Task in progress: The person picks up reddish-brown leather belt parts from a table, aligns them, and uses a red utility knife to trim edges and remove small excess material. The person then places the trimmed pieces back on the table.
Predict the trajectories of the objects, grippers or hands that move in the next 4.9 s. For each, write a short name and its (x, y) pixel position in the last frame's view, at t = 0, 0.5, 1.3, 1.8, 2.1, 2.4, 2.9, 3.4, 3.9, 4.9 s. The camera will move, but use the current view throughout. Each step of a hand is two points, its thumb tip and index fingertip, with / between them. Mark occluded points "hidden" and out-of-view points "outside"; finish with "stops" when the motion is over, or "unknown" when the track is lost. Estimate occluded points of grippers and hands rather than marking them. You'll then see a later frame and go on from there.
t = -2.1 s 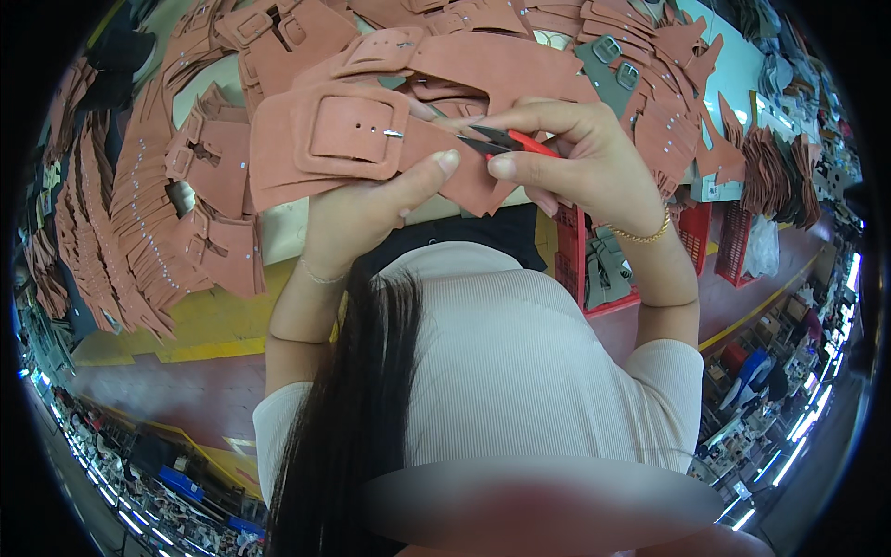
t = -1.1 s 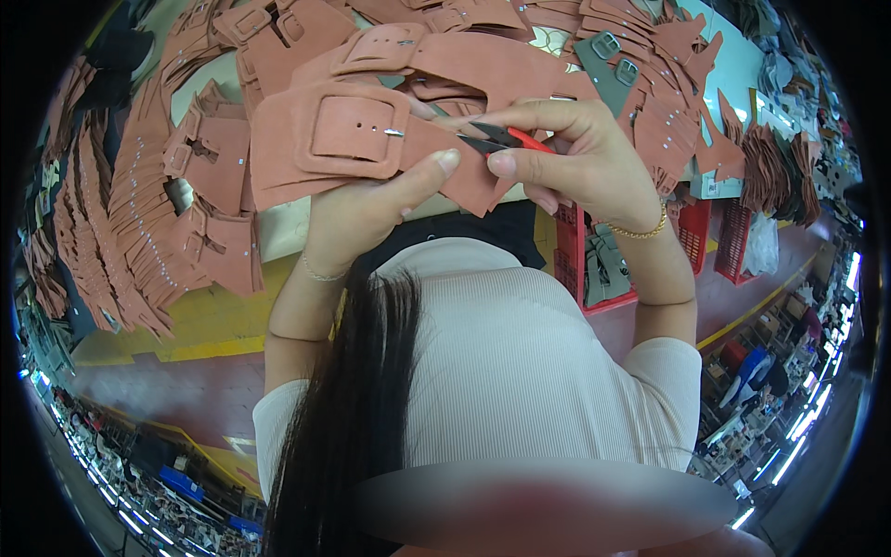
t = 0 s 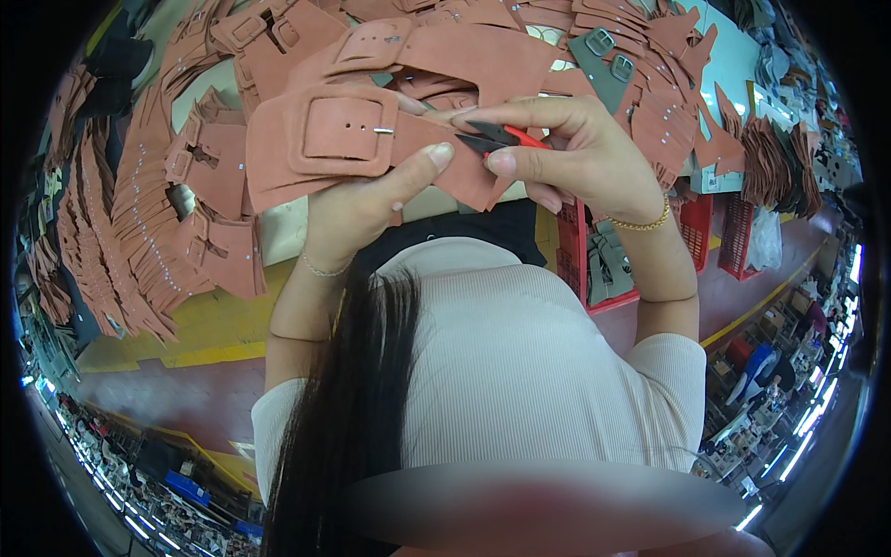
red-handled thread snips: (510, 136) (511, 143) (510, 142) (507, 137) (502, 126) (553, 118) (512, 144) (514, 139) (512, 120) (500, 135)
left hand: (447, 150)/(423, 111) (448, 145)/(426, 112) (438, 147)/(411, 108) (443, 147)/(425, 112) (431, 135)/(414, 105) (429, 136)/(402, 94) (442, 145)/(423, 106) (439, 150)/(420, 106) (431, 141)/(406, 102) (438, 140)/(416, 103)
right hand: (493, 165)/(463, 124) (496, 169)/(462, 129) (493, 168)/(462, 125) (488, 159)/(463, 124) (474, 144)/(453, 104) (532, 131)/(507, 73) (492, 165)/(464, 120) (490, 162)/(461, 118) (490, 145)/(457, 105) (479, 162)/(451, 120)

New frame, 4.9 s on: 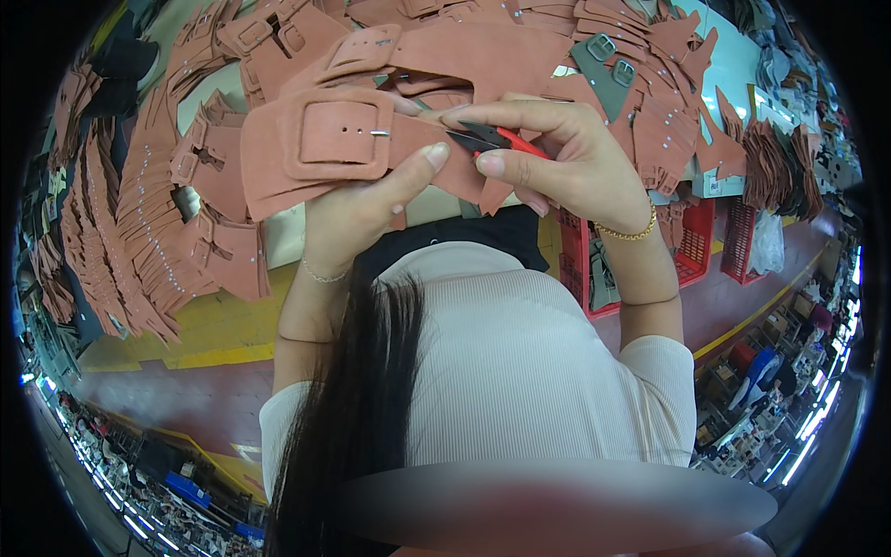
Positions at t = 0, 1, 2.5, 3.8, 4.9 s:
reddish-brown leather piece with buckles: (402, 134) (414, 133) (407, 126) (395, 117) (414, 67)
red-handled thread snips: (503, 141) (503, 135) (511, 132) (518, 119) (534, 168)
left hand: (442, 146)/(421, 109) (451, 144)/(423, 108) (442, 143)/(413, 102) (436, 132)/(406, 91) (448, 171)/(429, 138)
right hand: (482, 166)/(455, 125) (484, 153)/(455, 114) (489, 152)/(461, 112) (498, 140)/(472, 94) (513, 194)/(485, 150)

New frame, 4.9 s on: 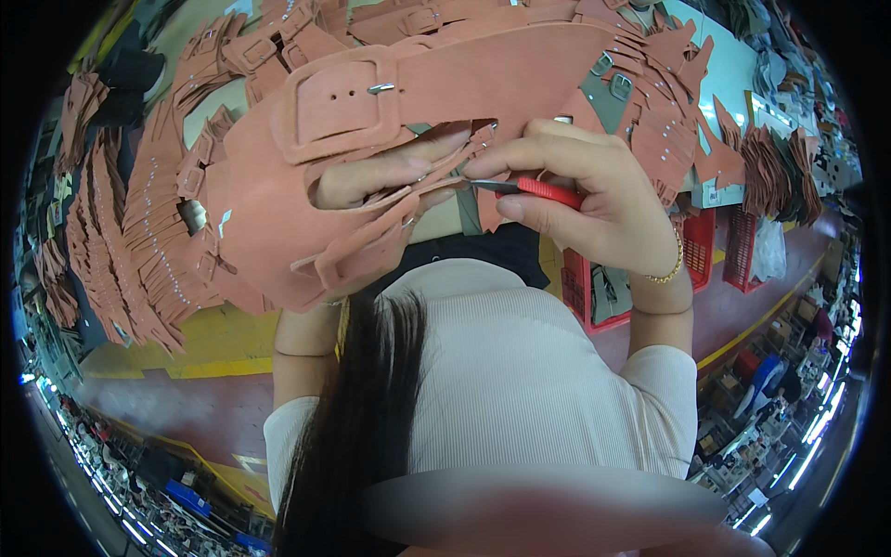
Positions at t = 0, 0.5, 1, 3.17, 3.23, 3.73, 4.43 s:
reddish-brown leather piece with buckles: (412, 92) (407, 166) (405, 159) (419, 154) (419, 154) (420, 153) (422, 147)
red-handled thread snips: (529, 188) (551, 155) (503, 162) (505, 154) (505, 152) (504, 154) (501, 147)
left hand: (446, 193)/(427, 161) (451, 173)/(442, 138) (449, 177)/(421, 135) (457, 167)/(437, 135) (458, 168)/(438, 136) (453, 167)/(433, 133) (452, 169)/(420, 123)
right hand: (509, 214)/(481, 172) (520, 189)/(494, 148) (492, 185)/(455, 134) (488, 179)/(455, 137) (488, 178)/(455, 137) (486, 178)/(453, 134) (487, 166)/(453, 132)

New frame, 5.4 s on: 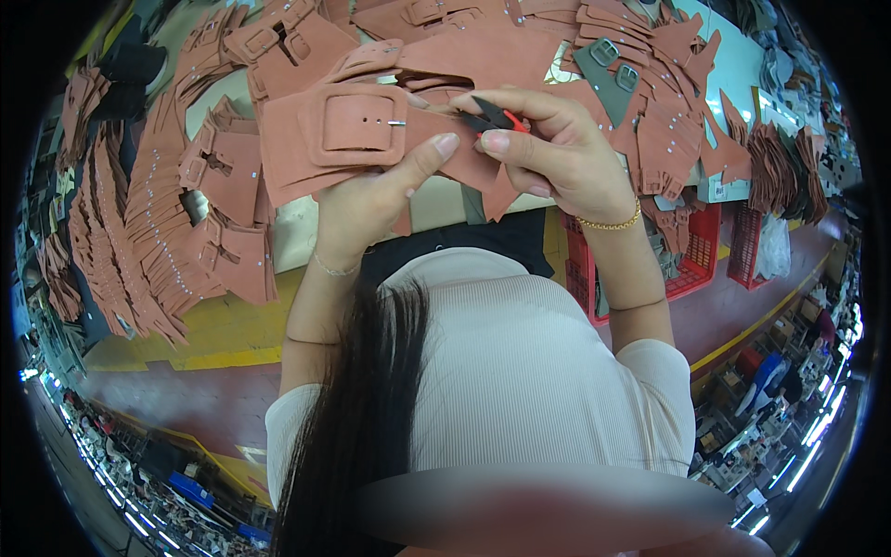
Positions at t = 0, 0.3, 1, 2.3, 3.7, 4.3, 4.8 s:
red-handled thread snips: (508, 123) (529, 127) (512, 136) (510, 137) (506, 135) (510, 123) (501, 133)
right hand: (489, 139)/(458, 105) (507, 146)/(473, 101) (494, 159)/(464, 122) (496, 155)/(463, 118) (489, 156)/(461, 121) (488, 144)/(461, 107) (485, 152)/(457, 117)

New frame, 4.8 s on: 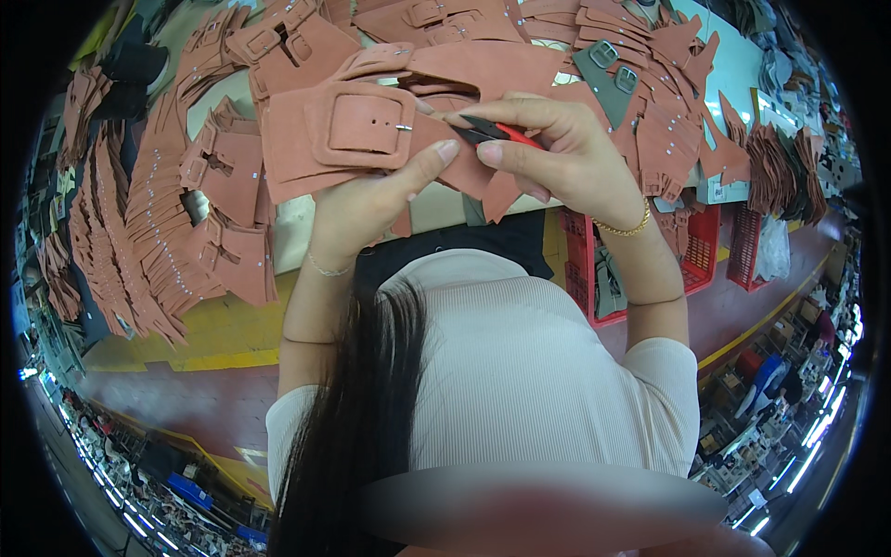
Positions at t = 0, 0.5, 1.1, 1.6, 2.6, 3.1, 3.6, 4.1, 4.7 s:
reddish-brown leather piece with buckles: (423, 130) (414, 122) (416, 127) (424, 131) (415, 134) (409, 146) (442, 143) (422, 132) (438, 156)
red-handled thread snips: (501, 134) (503, 125) (497, 130) (499, 133) (512, 140) (569, 155) (538, 135) (567, 112) (505, 134)
left hand: (445, 145)/(420, 107) (444, 141)/(418, 102) (444, 144)/(420, 108) (444, 152)/(419, 109) (447, 158)/(427, 104) (449, 177)/(413, 115) (458, 184)/(434, 136) (452, 158)/(426, 83) (447, 192)/(427, 128)
right hand: (485, 152)/(457, 117) (482, 141)/(455, 102) (479, 151)/(453, 112) (481, 152)/(453, 118) (495, 164)/(467, 134) (516, 166)/(501, 90) (482, 151)/(485, 138) (520, 119)/(515, 104) (490, 159)/(498, 142)

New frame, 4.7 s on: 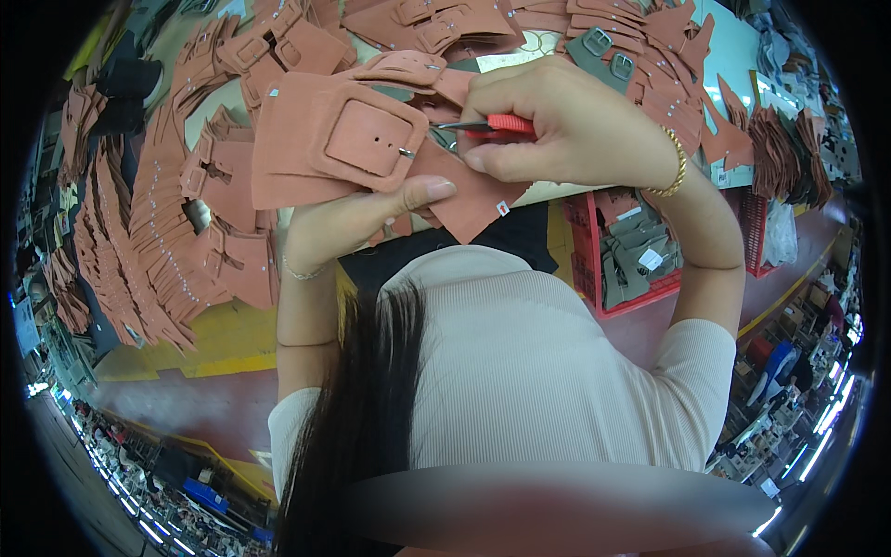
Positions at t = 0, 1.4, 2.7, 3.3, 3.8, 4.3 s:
reddish-brown leather piece with buckles: (429, 153) (384, 148) (400, 139) (400, 136) stops
red-handled thread snips: (494, 127) (499, 166) (501, 152) (510, 149) (511, 151) (539, 132)
left hand: (439, 189)/(416, 126) (417, 186)/(397, 128) (448, 162)/(403, 104) (445, 164)/(403, 104) (447, 164)/(402, 104) (439, 159)/(396, 101)
right hand: (480, 154)/(488, 136) (485, 196)/(456, 132) (484, 176)/(460, 119) (492, 179)/(468, 121) (496, 175)/(472, 124) (502, 162)/(488, 97)

